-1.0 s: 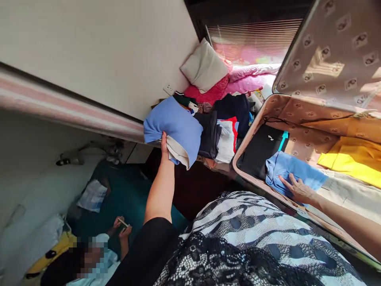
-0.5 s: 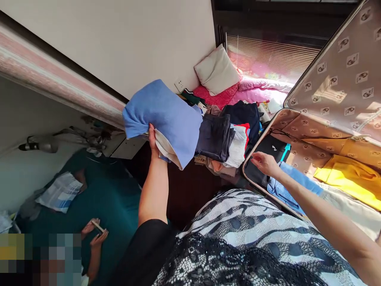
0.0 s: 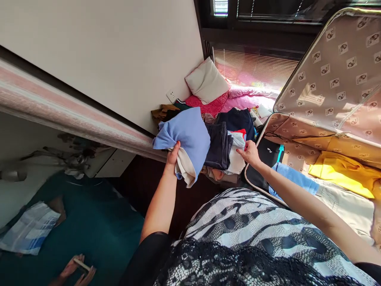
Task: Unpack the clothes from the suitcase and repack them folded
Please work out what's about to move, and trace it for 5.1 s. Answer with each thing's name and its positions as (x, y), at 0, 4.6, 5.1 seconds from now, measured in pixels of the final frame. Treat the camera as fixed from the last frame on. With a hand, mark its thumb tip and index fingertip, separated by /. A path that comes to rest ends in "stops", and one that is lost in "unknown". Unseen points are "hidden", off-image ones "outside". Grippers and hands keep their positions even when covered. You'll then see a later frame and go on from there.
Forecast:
folded periwinkle shorts: hidden (290, 149) (273, 143)
right hand: (237, 150)/(242, 145) (298, 149)/(297, 148) (259, 151)/(259, 140)

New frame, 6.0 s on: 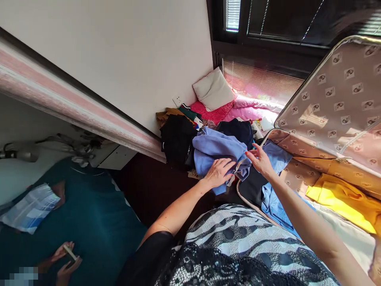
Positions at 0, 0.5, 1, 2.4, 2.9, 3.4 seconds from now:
light blue top: (219, 153) (218, 154) (220, 143) (232, 162) stops
dark gray shorts: hidden hidden hidden hidden (201, 143) (170, 119)
left hand: (230, 175)/(235, 164) (200, 163)/(206, 155) (197, 119)/(199, 117) (212, 140)/(209, 135) (206, 151)/(201, 146) (164, 113)/(165, 103)
right hand: (245, 154)/(249, 145) (230, 147)/(234, 146) (239, 123)/(245, 121) (253, 157)/(254, 154) (255, 165)/(254, 163) (271, 160)/(273, 154)

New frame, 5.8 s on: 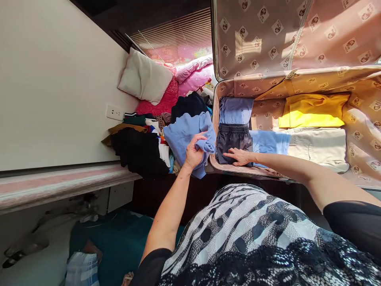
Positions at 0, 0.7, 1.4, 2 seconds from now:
left hand: (208, 143)/(207, 140) (213, 146)/(214, 142) stops
right hand: (233, 163)/(225, 153) (233, 142)/(228, 131) (236, 161)/(228, 156) (237, 163)/(228, 155)

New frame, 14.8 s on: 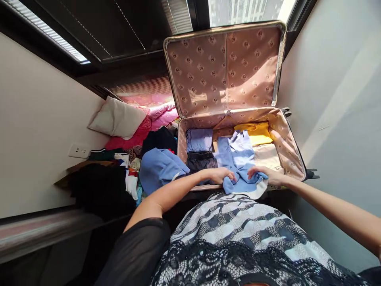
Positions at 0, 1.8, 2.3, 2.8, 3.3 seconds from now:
light blue top: (240, 163) (238, 149) (211, 155) (203, 165) (205, 167)
left hand: (226, 185)/(228, 187) (233, 152)/(227, 149) (202, 163)/(201, 155) unknown
right hand: (253, 187)/(248, 178) (247, 154)/(247, 151) (218, 163)/(215, 153) (214, 174)/(209, 163) (207, 178)/(202, 163)

